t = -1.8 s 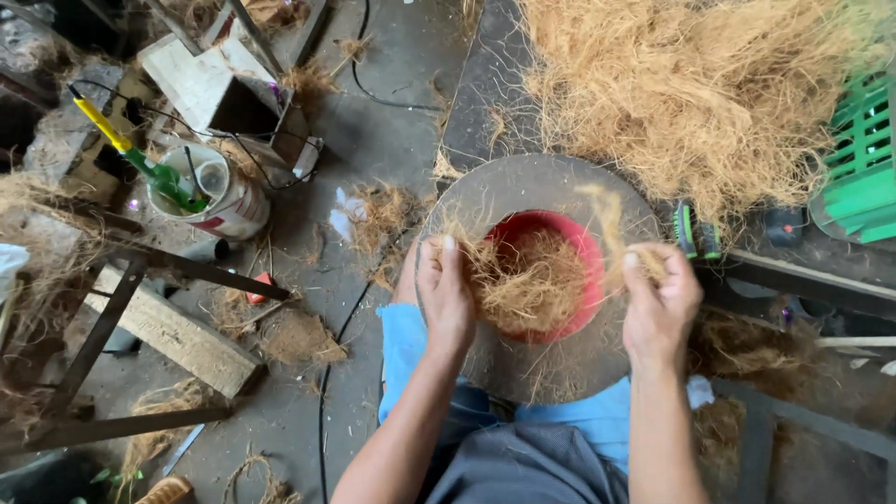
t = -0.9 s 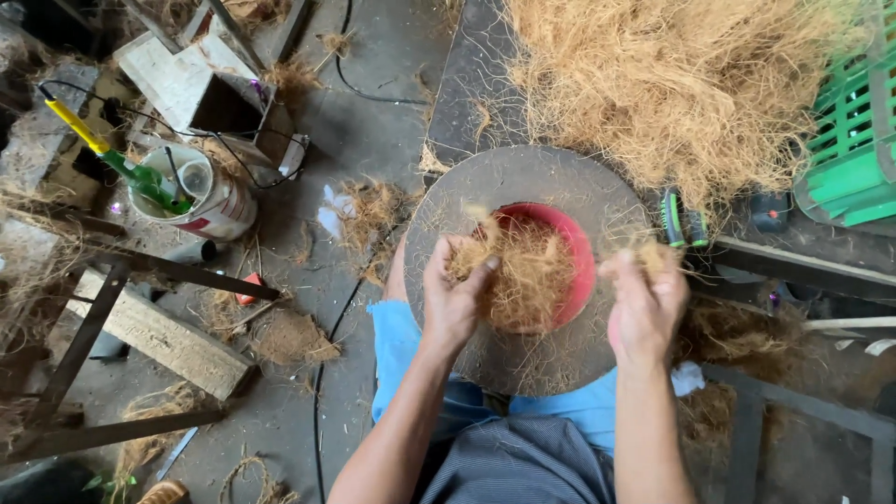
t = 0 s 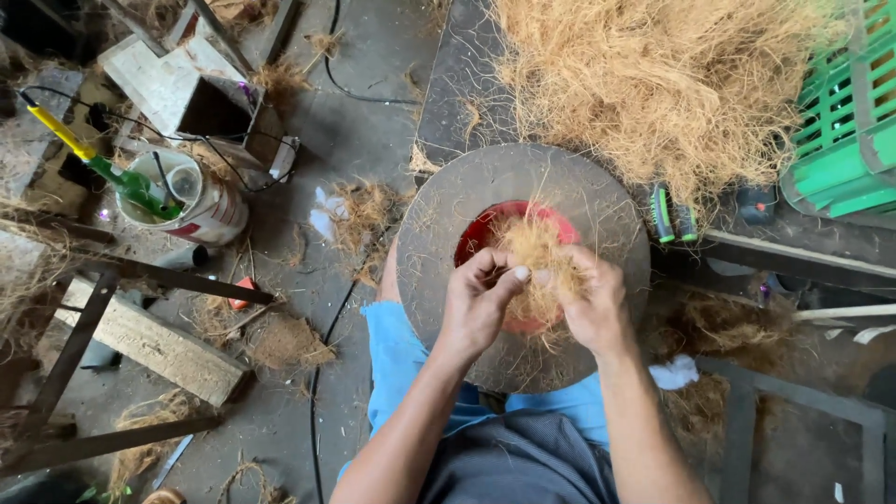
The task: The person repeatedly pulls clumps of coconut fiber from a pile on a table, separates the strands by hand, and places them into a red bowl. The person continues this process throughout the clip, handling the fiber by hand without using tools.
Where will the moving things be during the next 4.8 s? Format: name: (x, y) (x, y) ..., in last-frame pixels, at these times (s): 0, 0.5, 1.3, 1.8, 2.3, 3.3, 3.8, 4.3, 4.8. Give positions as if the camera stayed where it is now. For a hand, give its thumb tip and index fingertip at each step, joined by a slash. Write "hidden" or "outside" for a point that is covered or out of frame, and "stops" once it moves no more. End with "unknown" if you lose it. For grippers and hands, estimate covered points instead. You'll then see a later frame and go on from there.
small clump of coconut fiber: (536, 260) (532, 269) (524, 232) (516, 260) (531, 249) (608, 253) stops
large pile of coconut fiber: (661, 81) (661, 81) (661, 81) (661, 81) (661, 81) (649, 51) (663, 33) (657, 1) (662, 5)
left hand: (527, 273)/(522, 259) (525, 278)/(518, 269) (543, 276)/(507, 177) (516, 316)/(516, 307) (529, 298)/(530, 293) (554, 162)/(547, 161) (666, 129)/(650, 87) (644, 96)/(655, 49) (617, 120)/(665, 77)
right hand: (542, 268)/(549, 253) (556, 256)/(553, 267) (543, 287)/(534, 229) (764, 201)/(804, 121) outside (710, 204)/(700, 174) outside (731, 85)/(729, 72) (720, 122)/(730, 98)

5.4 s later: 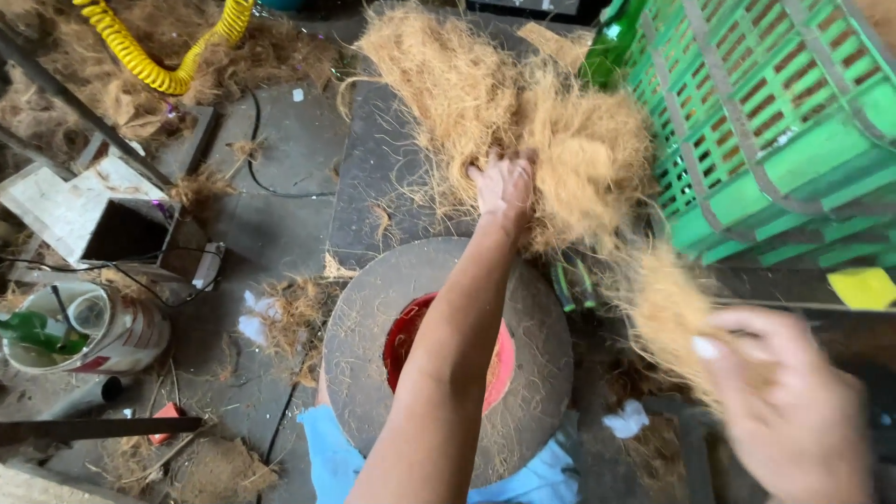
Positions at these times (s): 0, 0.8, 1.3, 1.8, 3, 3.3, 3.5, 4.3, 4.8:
thick tuft of coconut fiber: (675, 315) (446, 368) (443, 382) (441, 368) (449, 381) (434, 380) (450, 385) (461, 413) (447, 411)
large pile of coconut fiber: (511, 129) (462, 180) stops
left hand: (520, 208)/(520, 174) (430, 410)/(436, 374) (439, 409)/(425, 421) (423, 405)/(429, 385) (425, 388)/(398, 404) (408, 373)/(408, 386) (407, 386)/(402, 398) (442, 407)/(435, 419) (412, 389)/(413, 403)
right hand: (698, 341)/(707, 315) (471, 376)/(466, 356) (478, 370)/(473, 371) (476, 357)/(479, 365) (526, 326)/(522, 351) (446, 399)/(450, 377) (489, 362)/(494, 355) (475, 375)/(473, 372) (456, 393)/(458, 368)

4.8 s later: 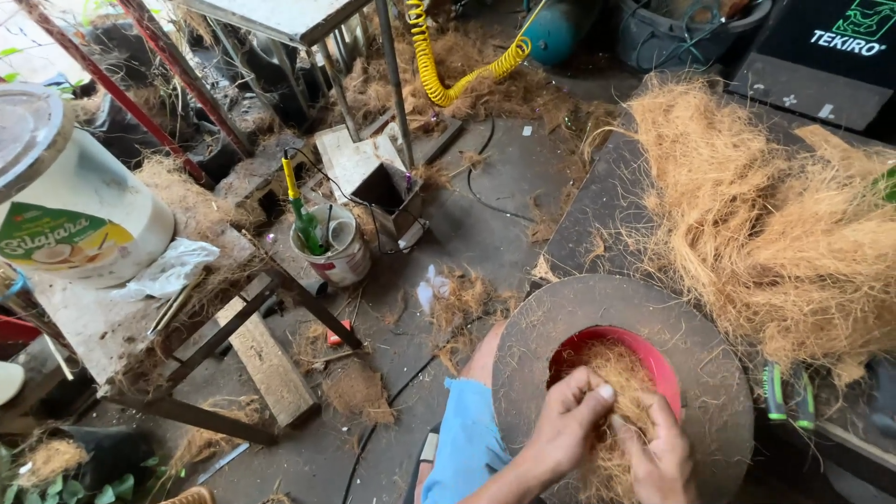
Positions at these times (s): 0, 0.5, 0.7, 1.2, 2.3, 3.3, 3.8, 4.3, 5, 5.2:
thick tuft of coconut fiber: (619, 427) (643, 432) (648, 422) (643, 425) (643, 409) (618, 413) (638, 414) (646, 400) (653, 387) (626, 390)
left hand: (604, 387)/(600, 399) (614, 400)/(602, 421) (614, 401)/(602, 405) (592, 400)/(583, 395) (600, 415)/(588, 399) (583, 421)/(583, 357) (569, 378)/(569, 371) (604, 394)/(596, 342) (617, 408)/(606, 354) (609, 388)/(610, 384)
right hand: (629, 418)/(631, 401) (672, 403)/(673, 398) (685, 399)/(684, 394) (743, 400)/(739, 406) (730, 391)/(710, 375) (694, 405)/(689, 384) (755, 413)/(745, 412) (702, 397)/(699, 390) (671, 388)/(676, 378) (654, 388)/(645, 391)

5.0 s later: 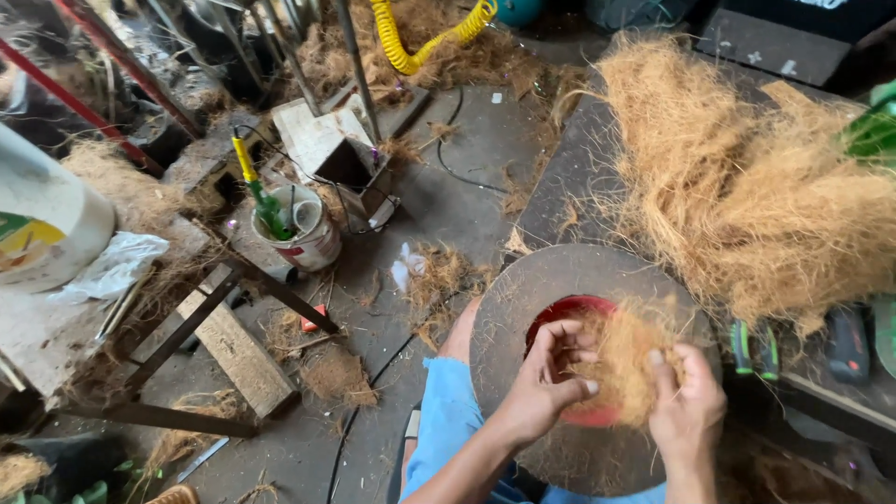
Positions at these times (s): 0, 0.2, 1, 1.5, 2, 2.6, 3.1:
thick tuft of coconut fiber: (630, 357) (604, 362) (593, 359) (610, 343) (589, 343) (597, 357) (592, 346)
left hand: (596, 382)/(585, 328) (588, 362)/(589, 358) (581, 349)/(564, 340) (603, 368)/(590, 325) (588, 385)/(576, 310) (547, 318)/(548, 320) (528, 312)/(526, 316)
right hand: (648, 357)/(652, 347) (632, 359)/(623, 362) (598, 378)/(599, 353) (642, 357)/(630, 362) (600, 363)/(591, 351) (683, 346)/(667, 357) (646, 358)/(658, 341)

